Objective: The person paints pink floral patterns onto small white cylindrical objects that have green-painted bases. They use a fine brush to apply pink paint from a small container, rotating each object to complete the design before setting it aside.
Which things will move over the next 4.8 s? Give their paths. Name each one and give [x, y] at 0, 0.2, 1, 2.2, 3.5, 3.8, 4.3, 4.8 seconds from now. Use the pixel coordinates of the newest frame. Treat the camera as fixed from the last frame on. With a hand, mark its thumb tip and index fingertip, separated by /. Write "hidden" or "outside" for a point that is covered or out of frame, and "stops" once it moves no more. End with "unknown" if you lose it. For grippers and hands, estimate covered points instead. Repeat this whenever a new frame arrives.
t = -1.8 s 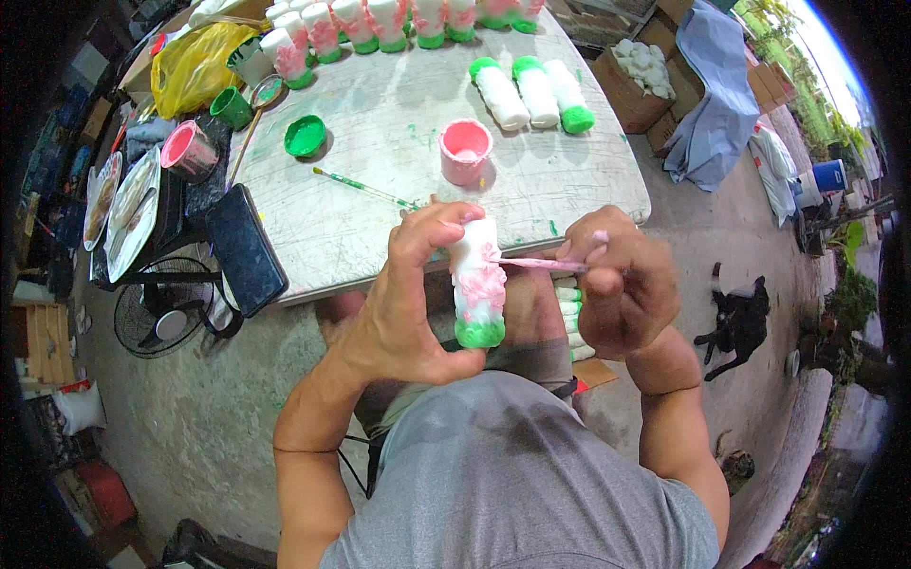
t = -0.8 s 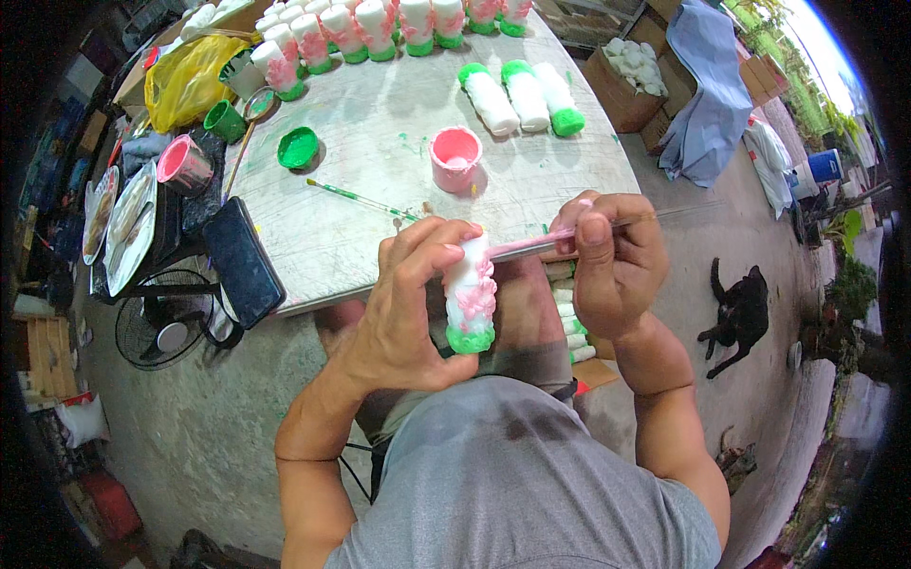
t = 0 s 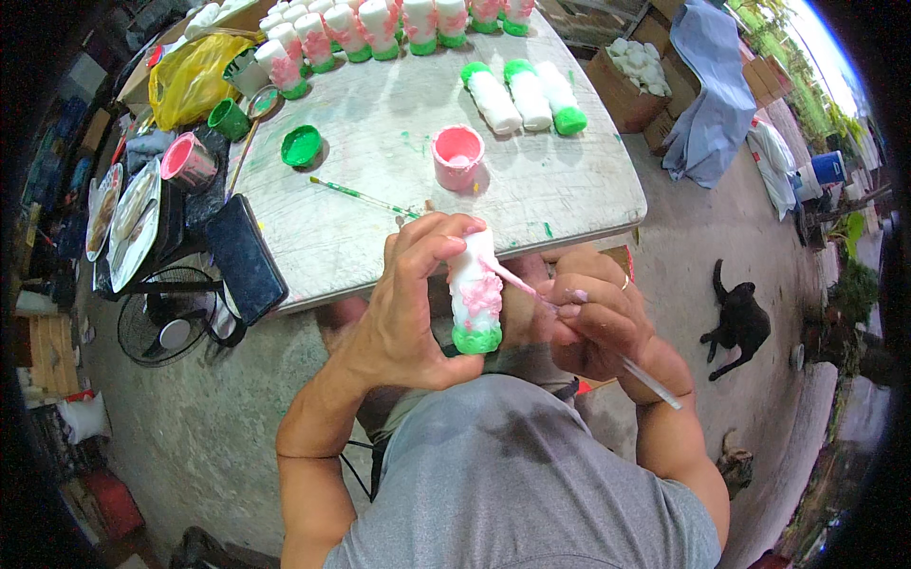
white cylinder with green base and pink flowers: [474, 292] [481, 295] [478, 286] [477, 287] [466, 285] [464, 285] [461, 286] [481, 332]
pink paintbrush with clear handle: [576, 327] [608, 272] [570, 309] [596, 238] [596, 274] [591, 276] [616, 266] [539, 247]
left hand: [473, 337]/[467, 241] [477, 340]/[471, 242] [492, 329]/[466, 235] [491, 336]/[448, 235] [484, 341]/[424, 241] [482, 348]/[414, 233] [478, 347]/[407, 232] [482, 407]/[395, 283]
right hand: [542, 323]/[564, 307] [594, 282]/[597, 260] [545, 301]/[559, 293] [583, 233]/[582, 230] [596, 264]/[587, 261] [593, 264]/[586, 261] [637, 266]/[628, 255] [500, 391]/[530, 280]

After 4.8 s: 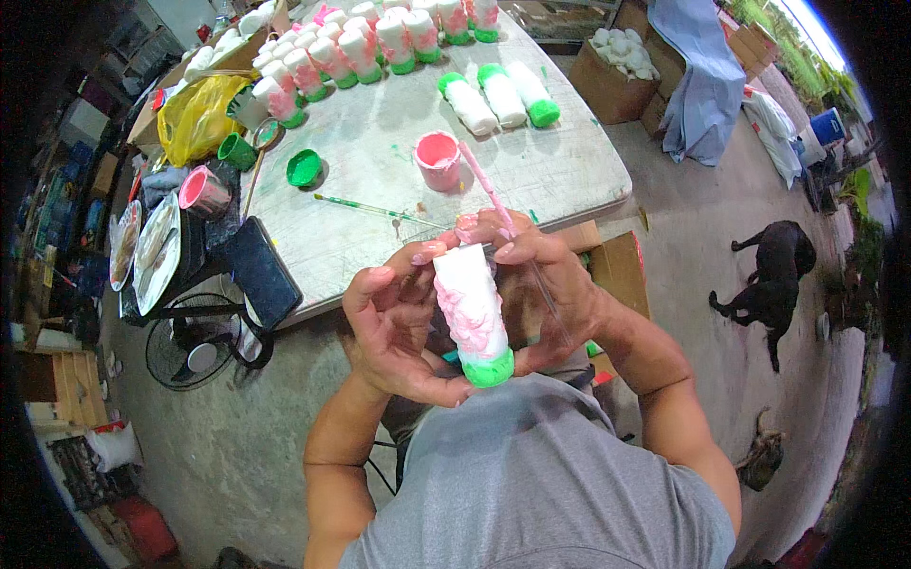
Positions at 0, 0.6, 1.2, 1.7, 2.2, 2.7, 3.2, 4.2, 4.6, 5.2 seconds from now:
white cylinder with green base and pink flowers: [473, 314] [477, 297] [433, 244] [310, 85] [299, 94] stops
pink paintbrush with clear handle: [510, 228] [543, 224] [470, 174] [316, 50] [305, 64] [440, 43] [539, 27] [534, 213] [534, 155] [468, 128]
white cylinder with green base: [467, 104] [467, 104] [467, 104] [467, 104] [467, 104] [467, 104] [492, 90] [423, 222] [375, 229] [403, 241]
left hand: [481, 385]/[379, 267] [483, 336]/[451, 279] [417, 263]/[404, 238] [389, 243]/[349, 198] [400, 248]/[369, 206] [400, 250]/[372, 208] [410, 264]/[371, 227] [461, 307]/[372, 160] [411, 291]/[348, 177] [440, 296]/[368, 184]
right hand: [497, 369]/[499, 254] [501, 283]/[506, 233] [444, 197]/[431, 170] [312, 58]/[300, 47] [296, 66]/[289, 57] [475, 123]/[432, 67] [511, 148]/[486, 48] [460, 297]/[462, 221] [530, 180]/[503, 135] [451, 146]/[460, 137]

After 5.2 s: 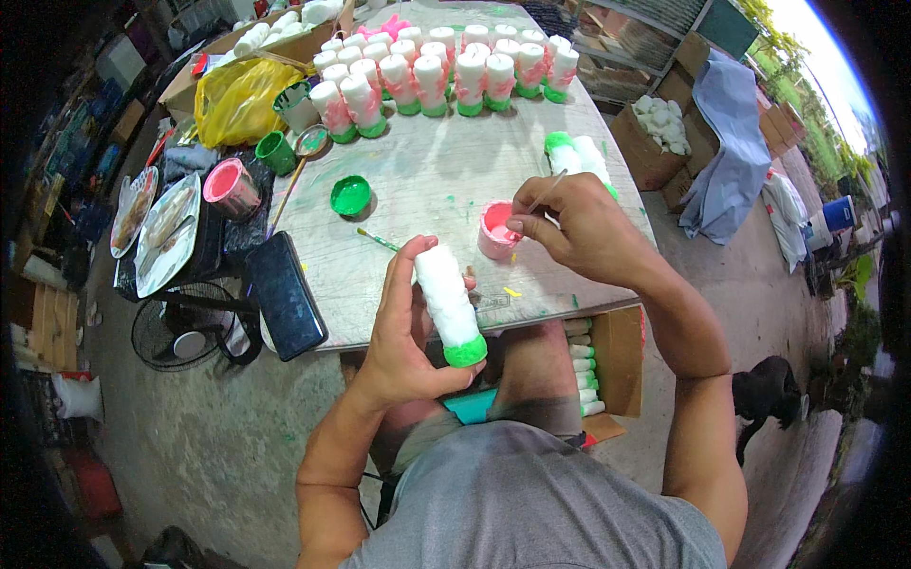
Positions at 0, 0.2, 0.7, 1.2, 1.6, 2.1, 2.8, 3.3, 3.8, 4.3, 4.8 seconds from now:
pink paintbrush with clear handle: [538, 202] [572, 182] [604, 195] [646, 242] [576, 303] [577, 294] [573, 292] [569, 292] [576, 320] [573, 315] [569, 311]
white cylinder with green base: [450, 304] [457, 305] [457, 307] [461, 310] [462, 323] [465, 324] [463, 322] [461, 323] [468, 320] [460, 318] [459, 317]
left hand: [477, 366]/[424, 235] [478, 362]/[433, 242] [482, 365]/[439, 243] [479, 368]/[440, 245] [476, 372]/[444, 257] [478, 371]/[449, 256] [478, 370]/[451, 257] [476, 369]/[451, 258] [476, 364]/[452, 255] [477, 367]/[442, 250] [476, 370]/[439, 249]
right hand: [518, 217]/[526, 209] [549, 190]/[553, 192] [588, 192]/[585, 195] [646, 245]/[635, 234] [581, 301]/[570, 292] [578, 286]/[568, 282] [575, 282]/[564, 279] [561, 286]/[554, 281] [564, 312]/[565, 307] [568, 310]/[563, 305] [560, 306]/[556, 301]

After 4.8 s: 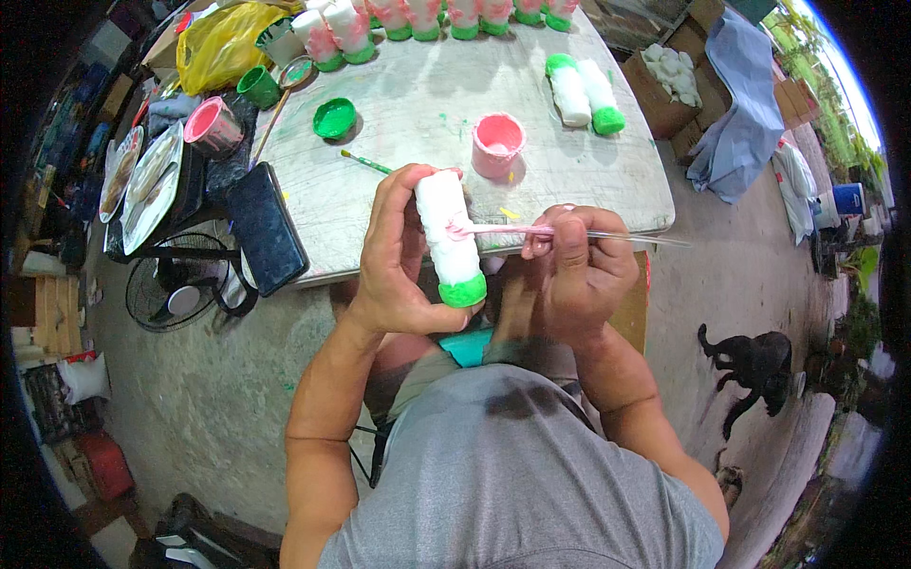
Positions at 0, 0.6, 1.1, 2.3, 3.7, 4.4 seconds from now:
pink paintbrush with clear handle: [574, 233] [568, 234] [568, 303] [561, 318] [594, 253] [609, 236]
white cylinder with green base: [450, 238] [448, 237] [465, 238] [460, 239] [466, 241] [474, 252]
left hand: [469, 299]/[428, 163] [470, 301]/[425, 160] [490, 292]/[421, 160] [485, 289]/[423, 161] [487, 291]/[412, 165] [488, 306]/[427, 169]
right hand: [563, 226]/[559, 222] [565, 228]/[559, 225] [540, 290]/[550, 285] [534, 304]/[543, 298] [586, 248]/[578, 241] [603, 227]/[597, 223]

